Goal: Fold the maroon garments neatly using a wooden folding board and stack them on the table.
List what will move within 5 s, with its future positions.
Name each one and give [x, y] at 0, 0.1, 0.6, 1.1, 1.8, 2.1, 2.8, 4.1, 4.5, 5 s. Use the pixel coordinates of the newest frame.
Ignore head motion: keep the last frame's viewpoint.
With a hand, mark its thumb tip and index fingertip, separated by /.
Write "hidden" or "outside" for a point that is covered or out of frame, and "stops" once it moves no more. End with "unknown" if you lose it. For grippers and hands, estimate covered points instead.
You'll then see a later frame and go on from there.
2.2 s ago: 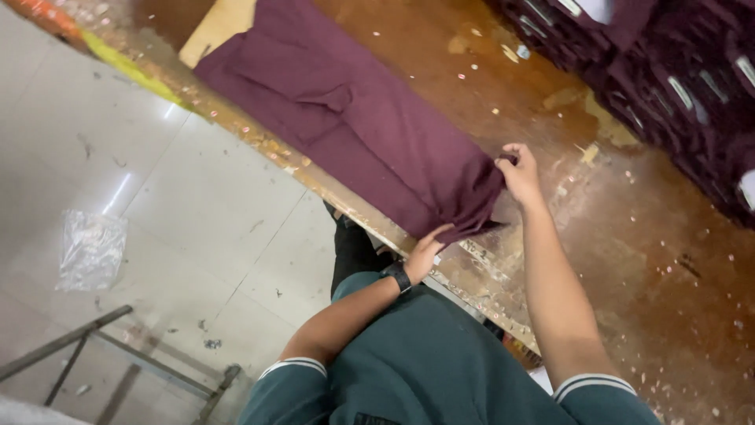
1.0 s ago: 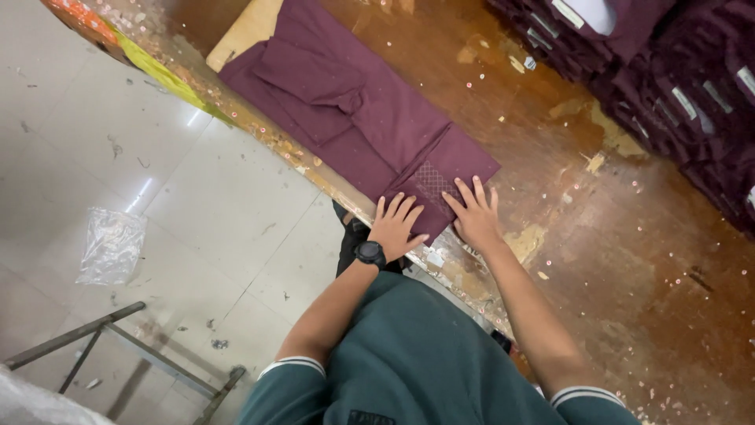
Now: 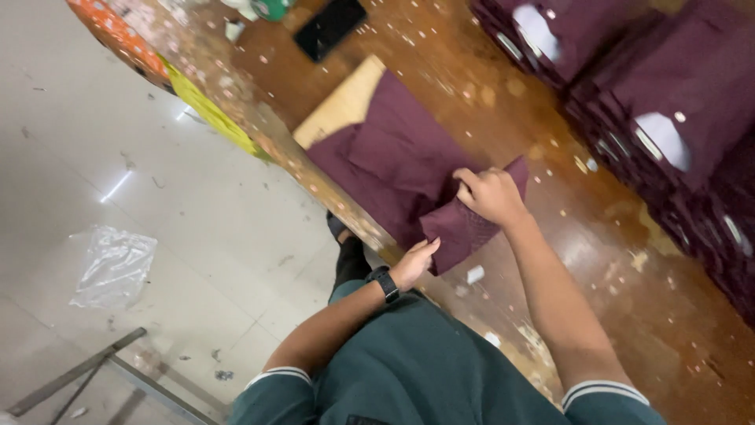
maroon shirt: [413, 171] [404, 161] [375, 145] [368, 142] [389, 110] [388, 145] [391, 145] [402, 143] [401, 140] [397, 140]
wooden folding board: [342, 104] [342, 104] [342, 104] [331, 97] [407, 183] [400, 219] [402, 212] [472, 268] [552, 268] [567, 271]
left hand: [445, 239]/[452, 230] [419, 209]/[429, 203] [324, 156]/[324, 154] [314, 150]/[313, 158] [330, 166]/[333, 171] [334, 214]/[342, 197] [345, 197]/[340, 192] [367, 202]/[351, 194] [367, 195]/[353, 194] [368, 202]/[352, 201]
right hand: [463, 184]/[460, 180] [431, 152]/[430, 148] [324, 93]/[325, 85] [387, 93]/[403, 84] [476, 129]/[461, 123] [461, 191]/[456, 170] [449, 180]/[457, 169] [501, 324]/[502, 321] [580, 322]/[577, 318] [464, 172]/[476, 162]

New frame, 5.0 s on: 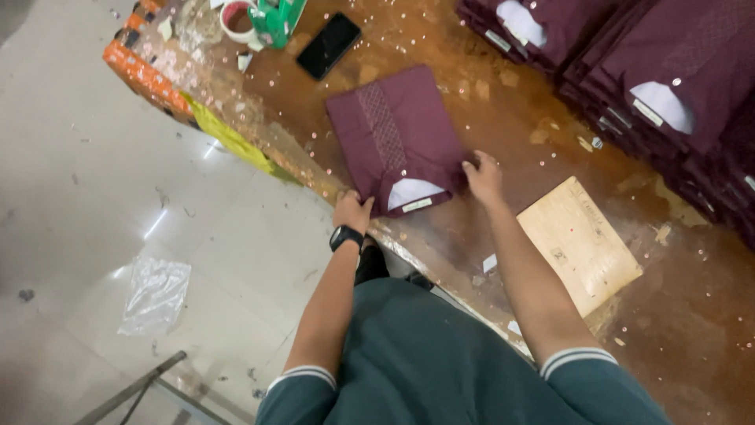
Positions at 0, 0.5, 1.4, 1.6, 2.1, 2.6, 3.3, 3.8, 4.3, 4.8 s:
maroon shirt: [395, 139] [401, 153] [629, 304] [666, 323] outside outside outside outside hidden hidden
left hand: [373, 199]/[359, 200] [364, 201]/[353, 199] [596, 311]/[604, 287] [634, 323]/[642, 297] outside outside outside [516, 303]/[515, 278] [442, 351]/[435, 329] outside
right hand: [464, 163]/[475, 152] [434, 170]/[433, 167] [637, 332]/[641, 318] [674, 345]/[674, 329] outside outside outside [537, 312]/[536, 296] [446, 345]/[435, 332] outside

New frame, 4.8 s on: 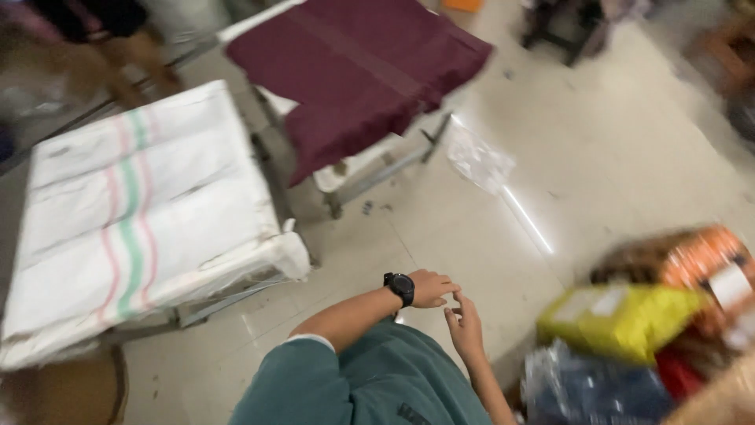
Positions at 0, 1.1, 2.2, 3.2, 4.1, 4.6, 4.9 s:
maroon shirt: [354, 71] [354, 71] [409, 81] [596, 348] outside outside outside
left hand: [446, 303]/[459, 292] [369, 147]/[360, 154] [408, 101]/[395, 123] [601, 229]/[635, 215] outside outside outside
right hand: [447, 308]/[455, 290] [439, 133]/[438, 128] [523, 131]/[526, 135] outside outside outside outside

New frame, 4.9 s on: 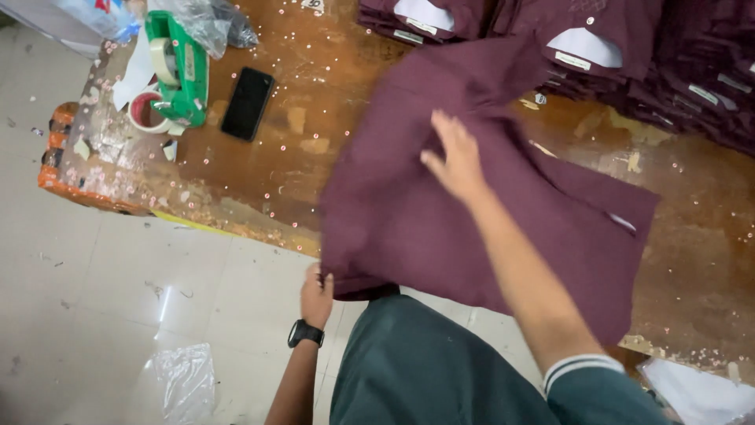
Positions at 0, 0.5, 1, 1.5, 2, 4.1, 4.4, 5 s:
wooden folding board: [532, 170] [532, 170] hidden hidden hidden [460, 217] [372, 198] [362, 198]
left hand: [329, 270]/[323, 263] [378, 177]/[375, 158] [393, 164]/[387, 141] [467, 223]/[472, 205] [504, 243]/[505, 219] [373, 217]/[376, 203] [298, 211]/[294, 190] [295, 203]/[289, 186]
right hand: [425, 157]/[433, 119] [526, 233]/[546, 220] [541, 223]/[561, 212] [566, 201]/[581, 192] [635, 223]/[646, 222] [516, 237]/[520, 240] [423, 211]/[429, 206] [415, 248]/[422, 228]

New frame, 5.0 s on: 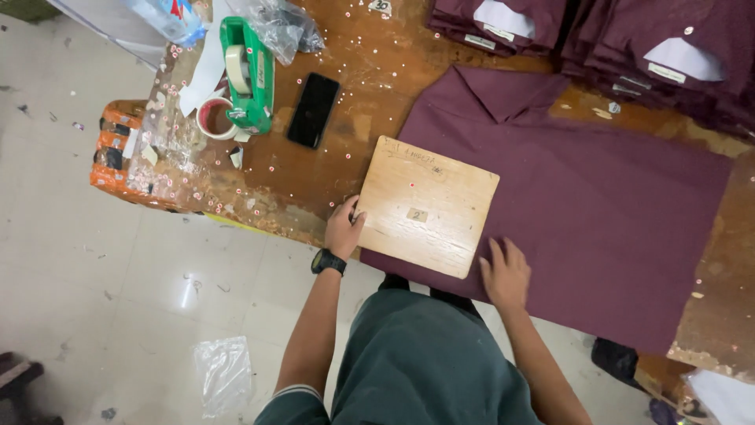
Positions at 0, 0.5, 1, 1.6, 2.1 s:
maroon shirt: [554, 213] [554, 213] [549, 218] [560, 259] [570, 214]
left hand: [364, 214]/[358, 196] [339, 234]/[339, 231] [376, 269]/[373, 254] [395, 322]/[381, 301] [428, 198]/[402, 176]
right hand: [485, 260]/[494, 240] [574, 341]/[583, 344] [561, 313]/[544, 305] [636, 390]/[637, 379] [660, 303]/[682, 307]

